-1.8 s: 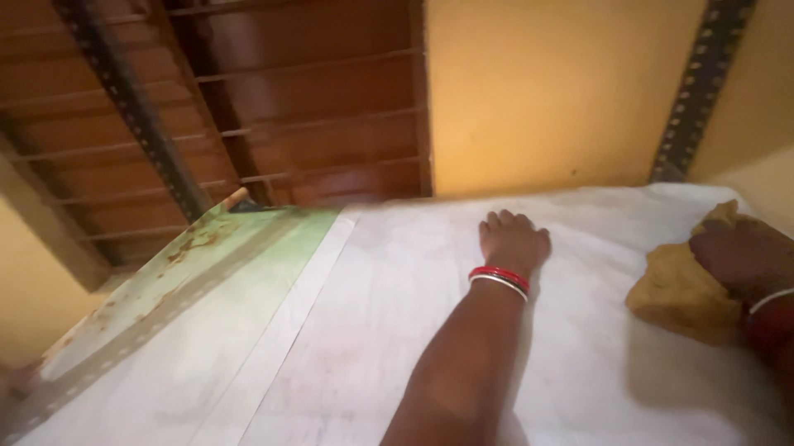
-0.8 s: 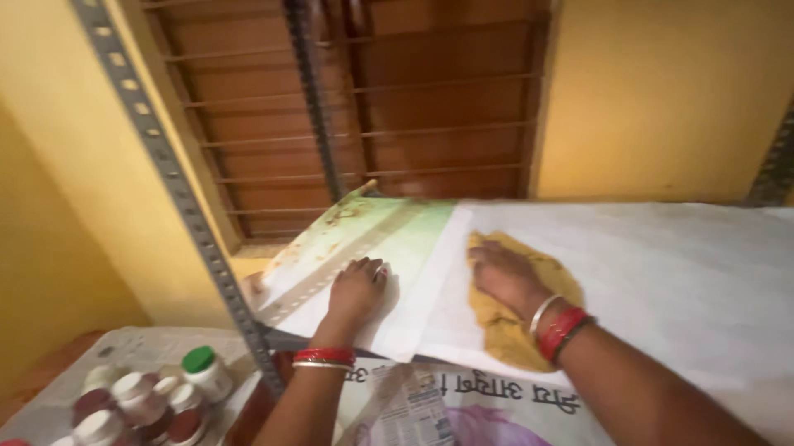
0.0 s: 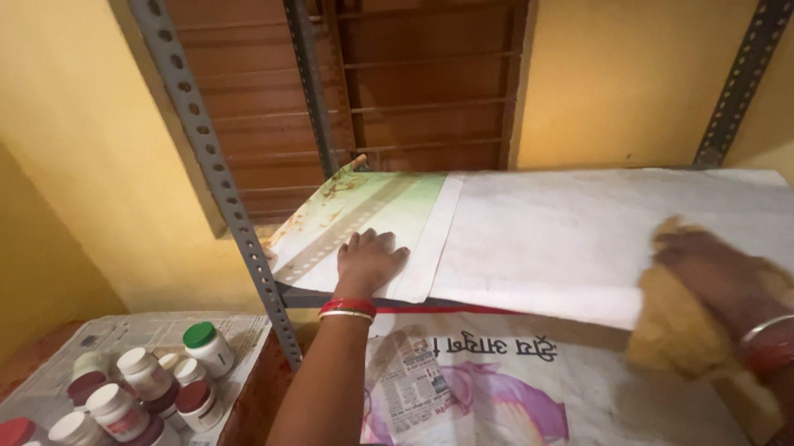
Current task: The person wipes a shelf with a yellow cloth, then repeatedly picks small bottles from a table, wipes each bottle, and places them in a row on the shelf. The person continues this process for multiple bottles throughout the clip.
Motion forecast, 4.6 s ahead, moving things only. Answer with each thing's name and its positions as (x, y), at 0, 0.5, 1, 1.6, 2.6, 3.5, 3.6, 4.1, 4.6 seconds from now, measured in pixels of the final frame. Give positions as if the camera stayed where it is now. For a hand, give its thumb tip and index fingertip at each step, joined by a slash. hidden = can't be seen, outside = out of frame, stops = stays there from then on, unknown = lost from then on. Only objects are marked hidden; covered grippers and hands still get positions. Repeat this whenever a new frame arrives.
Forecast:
yellow cloth: (689, 316) (569, 326) (770, 320) (615, 301) (570, 246) (715, 245) (729, 245) (577, 201) (411, 358)
left hand: (405, 251)/(390, 240) (521, 271)/(508, 262) (519, 270)/(510, 252) (510, 265)/(500, 255) (489, 231)/(470, 219) (506, 238)/(485, 231) (508, 237)/(486, 227) (540, 188)/(517, 178) (367, 283)/(355, 250)
right hand: (654, 272)/(650, 260) (533, 275)/(530, 259) (758, 267)/(759, 264) (559, 263)/(554, 259) (499, 255)/(490, 245) (678, 175)/(673, 162) (694, 174)/(690, 160) (593, 140)/(582, 118) (371, 290)/(359, 259)

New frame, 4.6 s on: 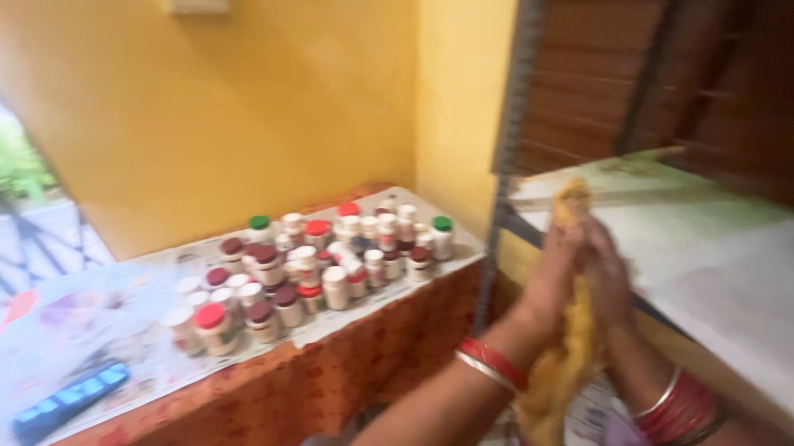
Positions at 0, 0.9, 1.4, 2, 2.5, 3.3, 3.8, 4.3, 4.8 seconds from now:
yellow cloth: (568, 322) (146, 318) (84, 233) (33, 241) (104, 223) (224, 255) (179, 264) (241, 241) (243, 196)
small white bottle with white cap and pink label: (184, 330) (184, 330) (184, 330) (184, 330) (184, 330) (191, 311) (135, 280) (166, 224) (177, 185)
left hand: (570, 232)/(579, 209) (90, 258)/(95, 255) outside outside (71, 221)/(101, 218) (194, 330)/(196, 315) (115, 248)/(117, 260) (163, 170)/(185, 181) (202, 149)/(224, 163)
right hand: (571, 247)/(577, 217) (145, 285)/(149, 283) (67, 191)/(74, 197) (43, 197)/(41, 208) (91, 235)/(113, 207) (221, 238)/(229, 226) (167, 260)/(174, 236) (220, 225)/(235, 197) (248, 236)/(244, 187)

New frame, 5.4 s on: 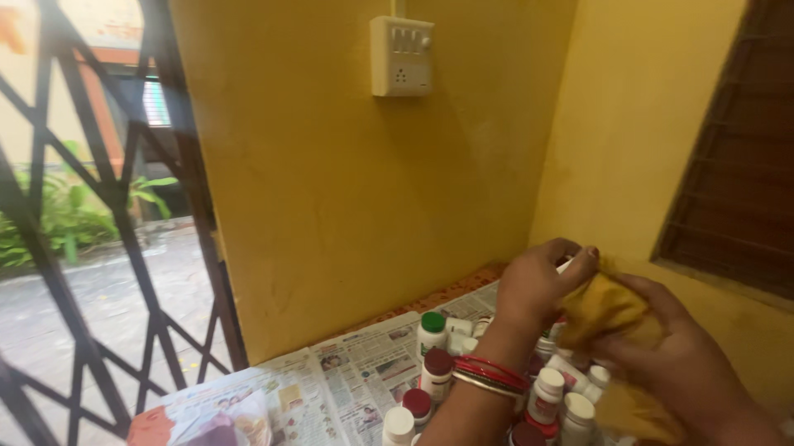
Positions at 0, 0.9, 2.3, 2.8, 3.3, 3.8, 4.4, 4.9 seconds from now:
yellow cloth: (610, 328) (730, 422) outside outside outside stops
small white bottle with white cap and pink label: (567, 270) (766, 347) outside outside outside hidden hidden hidden
left hand: (594, 247)/(582, 253) outside/(745, 308) outside outside outside unknown
right hand: (601, 364)/(613, 297) (723, 361)/(698, 355) outside outside outside unknown

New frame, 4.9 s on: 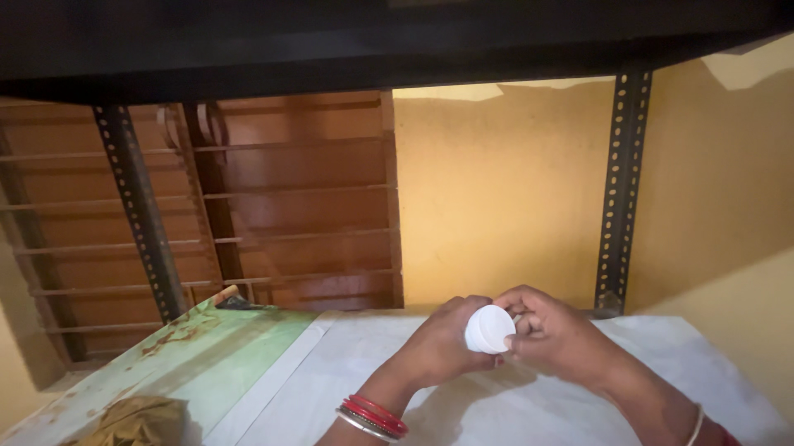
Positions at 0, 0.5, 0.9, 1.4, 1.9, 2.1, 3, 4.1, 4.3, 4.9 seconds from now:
small white bottle with white cap and pink label: (489, 331) (498, 323) (552, 298) (600, 306) (593, 296) (593, 296) (583, 298) (603, 290) stops
left hand: (498, 368)/(495, 315) (508, 357)/(507, 311) (553, 330)/(535, 266) (549, 378)/(540, 354) (549, 367)/(537, 350) (531, 357)/(517, 342) (532, 356)/(523, 345) stops
right hand: (513, 342)/(494, 312) (525, 327)/(509, 305) (556, 304)/(558, 278) (602, 283)/(622, 278) (672, 334)/(681, 337) (658, 327)/(669, 335) (575, 287)/(579, 265) (597, 295)/(628, 268) (600, 307)/(622, 275) (595, 307)/(623, 278)

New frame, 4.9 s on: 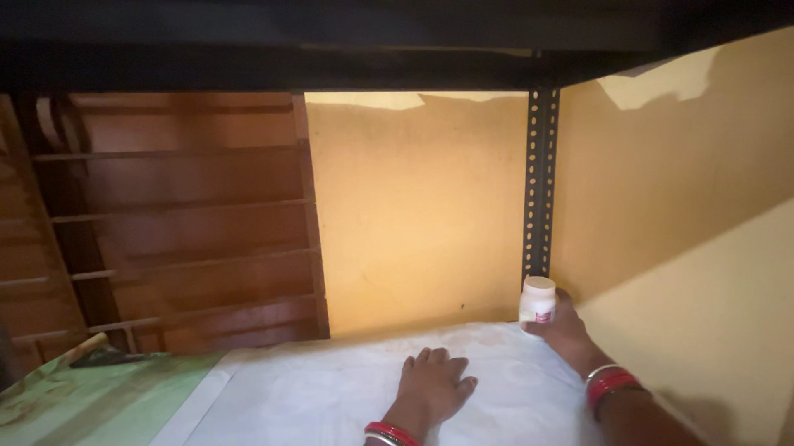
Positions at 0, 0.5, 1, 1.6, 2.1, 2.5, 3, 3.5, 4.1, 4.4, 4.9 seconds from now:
left hand: (473, 381)/(462, 368) (473, 382)/(462, 372) (472, 381)/(461, 369) (354, 370)/(340, 335) outside unknown
right hand: (524, 323)/(547, 291) (530, 325)/(544, 307) (532, 298)/(558, 290) (382, 305)/(384, 296) outside outside outside unknown

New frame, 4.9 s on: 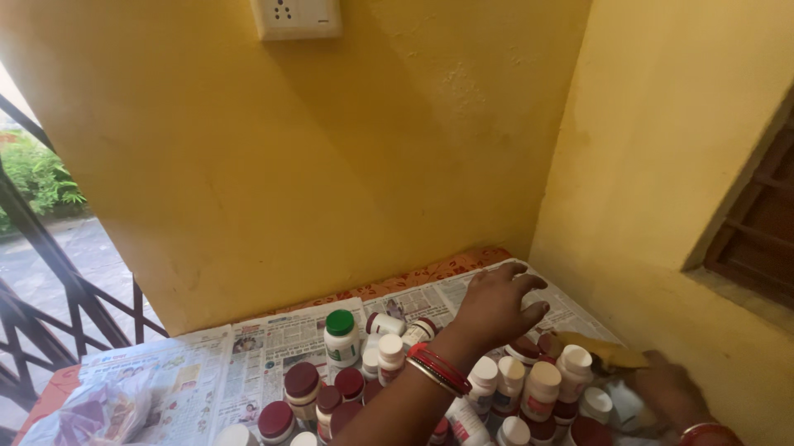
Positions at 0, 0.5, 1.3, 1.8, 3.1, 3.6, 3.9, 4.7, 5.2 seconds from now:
yellow cloth: (598, 352) (600, 259) (550, 330) (688, 293) hidden hidden hidden outside outside
white bottle with green cap: (630, 404) (584, 310) (595, 349) (608, 392) hidden hidden hidden hidden outside
left hand: (544, 308)/(539, 286) (542, 277)/(526, 258) (485, 270)/(531, 295) (560, 350)/(552, 304) unknown
right hand: (622, 376)/(639, 356) (640, 289)/(640, 260) (551, 410)/(578, 355) (756, 334)/(735, 330) unknown

